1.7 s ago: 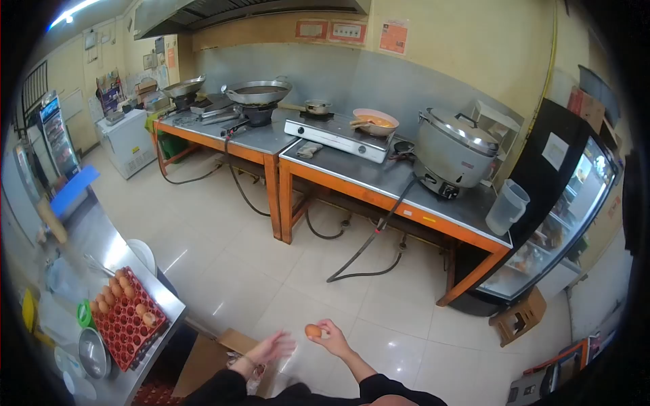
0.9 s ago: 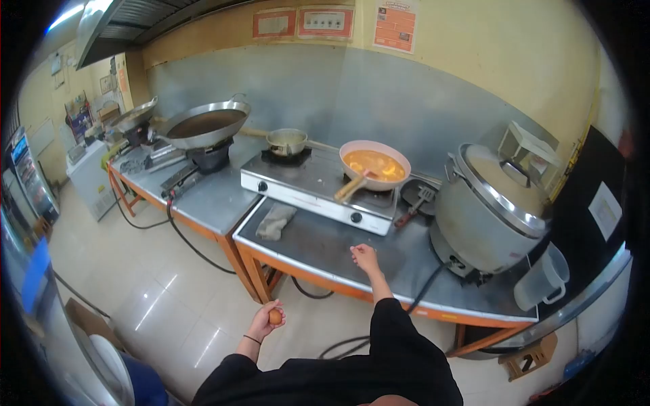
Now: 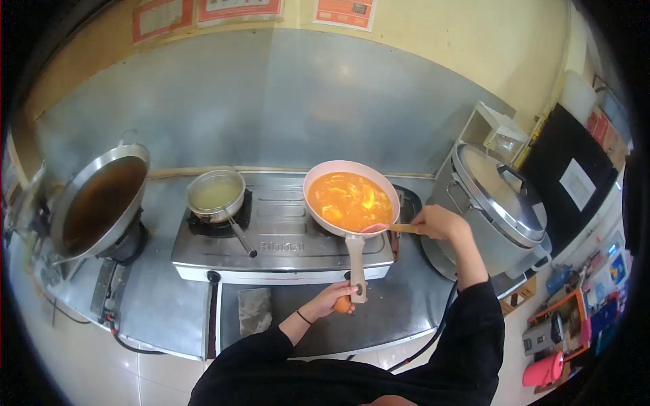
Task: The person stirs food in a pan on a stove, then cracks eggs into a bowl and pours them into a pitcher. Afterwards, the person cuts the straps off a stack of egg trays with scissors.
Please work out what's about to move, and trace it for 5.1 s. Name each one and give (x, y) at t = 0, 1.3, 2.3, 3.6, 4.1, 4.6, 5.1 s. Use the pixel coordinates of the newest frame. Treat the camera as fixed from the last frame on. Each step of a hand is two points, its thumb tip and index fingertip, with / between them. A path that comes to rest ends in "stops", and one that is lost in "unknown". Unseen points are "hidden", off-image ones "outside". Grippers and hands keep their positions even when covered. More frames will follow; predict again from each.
pink spatula with wooden handle: (391, 227) (394, 213) (370, 208) (375, 197) (338, 206) (364, 186) (392, 216)
left hand: (356, 287)/(366, 284) (338, 269)/(352, 280) (356, 281)/(362, 281) stops
right hand: (416, 230)/(413, 229) (419, 214)/(412, 213) (390, 217)/(388, 214) (410, 202)/(404, 202) (362, 218)/(363, 220) (375, 196)/(371, 192) (415, 219)/(410, 220)

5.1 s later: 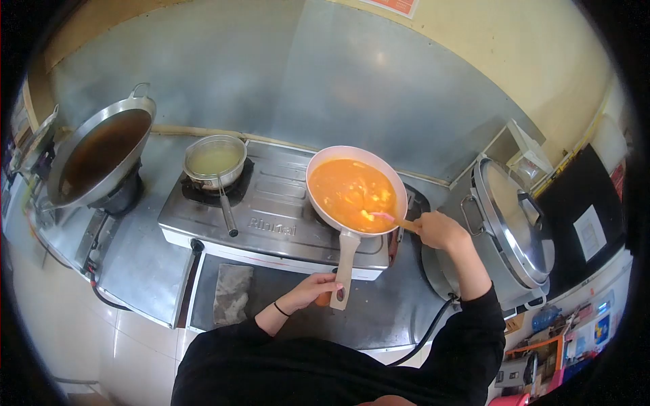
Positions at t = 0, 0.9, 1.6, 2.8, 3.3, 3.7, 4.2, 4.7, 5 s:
brown egg: (323, 297) (321, 300) (322, 300) (323, 302) (299, 318) (279, 322) (289, 336) (308, 392) outside
pink spatula with wooden handle: (396, 220) (376, 194) (369, 220) (380, 225) (359, 190) (368, 224) (355, 236) (351, 242) (351, 242)
left hand: (341, 285)/(346, 288) (329, 275)/(337, 290) (338, 285)/(346, 287) (337, 285)/(346, 285) (313, 301)/(323, 300) (292, 307)/(304, 306) (304, 325)/(314, 327) (325, 386)/(332, 388) outside
right hand: (421, 230)/(415, 230) (387, 208)/(387, 208) (395, 233)/(395, 234) (401, 240)/(401, 239) (372, 207)/(370, 203) (383, 238)/(382, 237) (352, 262)/(355, 245) (379, 354)/(417, 339) outside

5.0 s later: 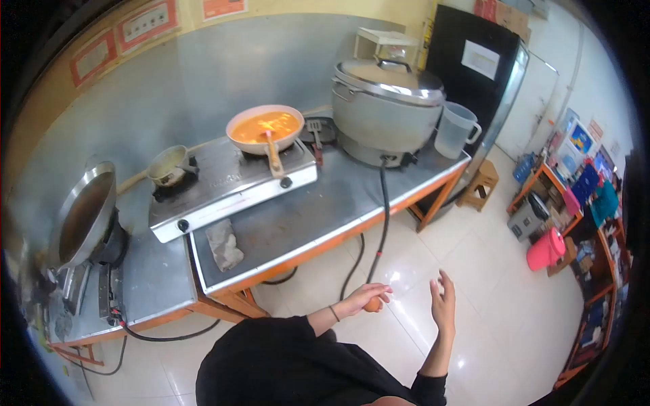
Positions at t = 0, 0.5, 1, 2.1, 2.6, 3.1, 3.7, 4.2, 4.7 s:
brown egg: (373, 303) (485, 348) outside outside hidden hidden hidden hidden hidden
left hand: (386, 285)/(391, 292) (498, 335)/(494, 343) (541, 382)/(532, 389) unknown
right hand: (431, 282)/(440, 271) (481, 352)/(495, 343) outside outside unknown

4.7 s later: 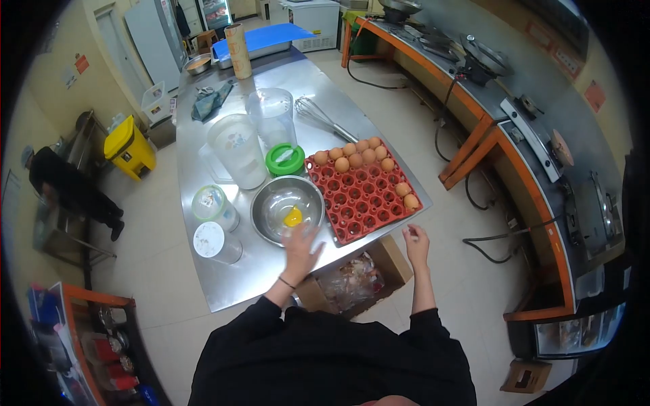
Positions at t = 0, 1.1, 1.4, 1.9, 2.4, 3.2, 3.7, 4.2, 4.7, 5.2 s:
brown egg: (403, 189) (396, 238) (393, 230) (337, 237) (310, 223) (365, 251) hidden hidden hidden hidden
brown egg: (342, 164) (342, 164) (342, 164) (342, 164) (342, 164) (342, 164) (342, 164) (362, 173) (394, 232) (374, 228)
left hand: (325, 247)/(321, 230) (328, 259)/(323, 244) (328, 259)/(323, 245) (335, 245)/(336, 225) (310, 235)/(307, 215) (354, 265)/(357, 244) (336, 257)/(338, 238) (309, 248)/(307, 235) (315, 239)/(315, 228) (335, 236)/(336, 216)
right hand: (403, 230)/(408, 225) (397, 236)/(403, 229) (391, 232)/(398, 225) (346, 226)/(339, 229) (311, 231)/(310, 212) (367, 252)/(373, 233) (344, 177)/(351, 160) (365, 177)/(367, 166) (390, 234)/(402, 226) (386, 221)/(371, 223)

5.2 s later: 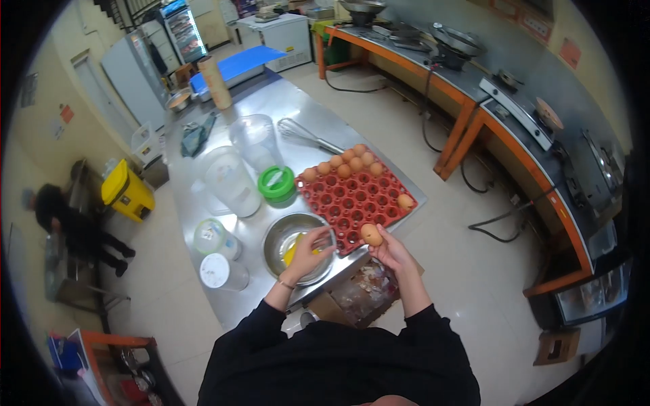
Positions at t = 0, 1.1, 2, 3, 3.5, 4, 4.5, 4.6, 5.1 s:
brown egg: (371, 234) (304, 238) hidden hidden hidden hidden hidden hidden hidden
brown egg: (344, 171) (344, 171) (344, 168) (377, 241) (311, 242) (302, 235) (382, 270) hidden hidden
left hand: (333, 248)/(330, 230) (302, 254)/(298, 235) (315, 263)/(311, 246) (314, 258)/(310, 240) (309, 252)/(306, 235) (301, 253)/(299, 235) (366, 276)/(371, 256) (361, 274)/(365, 253) (327, 273)/(323, 255)
right hand: (381, 225)/(367, 230) (320, 241)/(314, 222) (337, 174)/(342, 158) (385, 235)/(376, 235) (312, 250)/(309, 232) (316, 243)/(304, 225) (388, 262)/(391, 246) (386, 237)/(391, 224) (371, 172)/(380, 159)

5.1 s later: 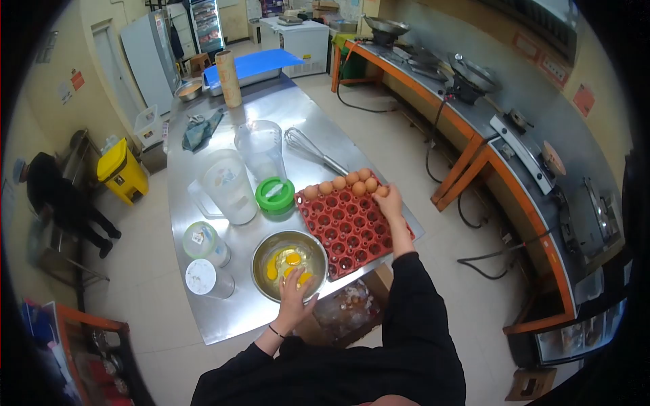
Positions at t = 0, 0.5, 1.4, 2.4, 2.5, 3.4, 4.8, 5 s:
brown egg: (382, 191) (384, 265) (300, 261) (314, 270) (342, 286) hidden hidden hidden
steel mixing bowl: (288, 266) (288, 266) (288, 266) (288, 266) (288, 266) (286, 245) (207, 150) (196, 163)
left hand: (316, 296)/(315, 278) (294, 283)/(291, 267) (297, 267)/(297, 254) (309, 282)/(308, 264) (335, 298)/(334, 279) (192, 204)/(178, 182) (174, 234)/(165, 217) (172, 252)/(161, 236)
right hand: (373, 199)/(384, 187) (379, 267)/(389, 259) (300, 266)/(299, 256) (320, 281)/(316, 260) (344, 295)/(342, 275) (313, 264)/(311, 258) (209, 127)/(217, 114) (197, 145)/(197, 117)

